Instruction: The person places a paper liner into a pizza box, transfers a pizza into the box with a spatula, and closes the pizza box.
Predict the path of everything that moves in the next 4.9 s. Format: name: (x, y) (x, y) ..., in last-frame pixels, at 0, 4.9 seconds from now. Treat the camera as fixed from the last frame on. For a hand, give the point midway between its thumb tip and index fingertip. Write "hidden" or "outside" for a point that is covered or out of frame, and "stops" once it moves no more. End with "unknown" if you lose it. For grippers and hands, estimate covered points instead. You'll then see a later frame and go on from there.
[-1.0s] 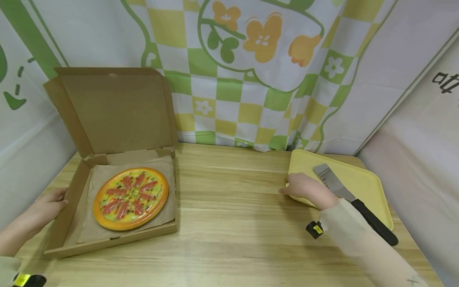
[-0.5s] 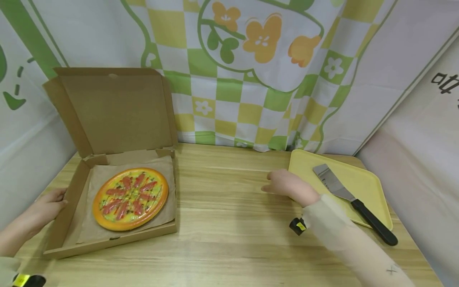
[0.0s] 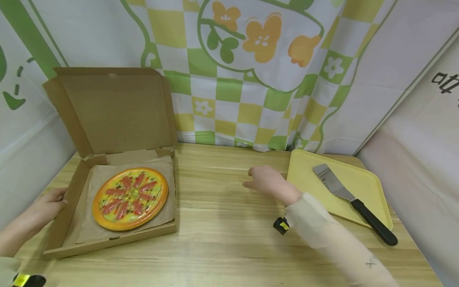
cardboard pizza box: (116, 163) (181, 162)
left hand: (65, 190) (129, 186)
right hand: (239, 178) (219, 191)

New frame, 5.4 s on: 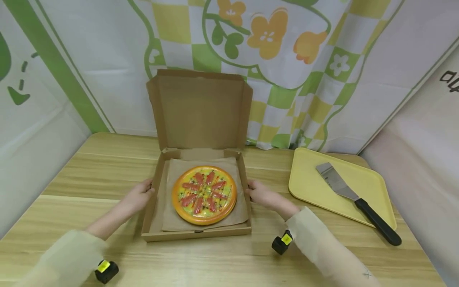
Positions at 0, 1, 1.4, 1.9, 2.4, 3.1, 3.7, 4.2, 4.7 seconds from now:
cardboard pizza box: (199, 159) (215, 162) stops
left hand: (149, 183) (166, 185) (168, 184) (169, 175) (174, 163) (176, 150) (173, 137) (171, 134) (166, 145)
right hand: (237, 187) (251, 188) (250, 186) (248, 174) (248, 163) (247, 143) (248, 137) (252, 136) (252, 143)

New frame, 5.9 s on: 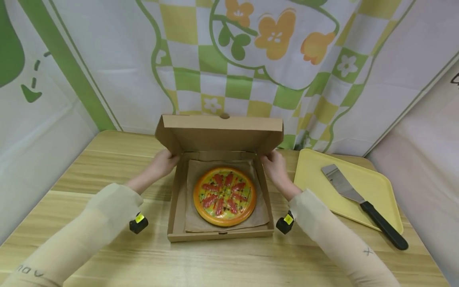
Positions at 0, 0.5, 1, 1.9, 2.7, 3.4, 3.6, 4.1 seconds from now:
cardboard pizza box: (220, 174) (220, 182) (221, 190) (222, 192) stops
left hand: (171, 159) (178, 153) (180, 147) (176, 156) (178, 162) (183, 175) (182, 181) (180, 192)

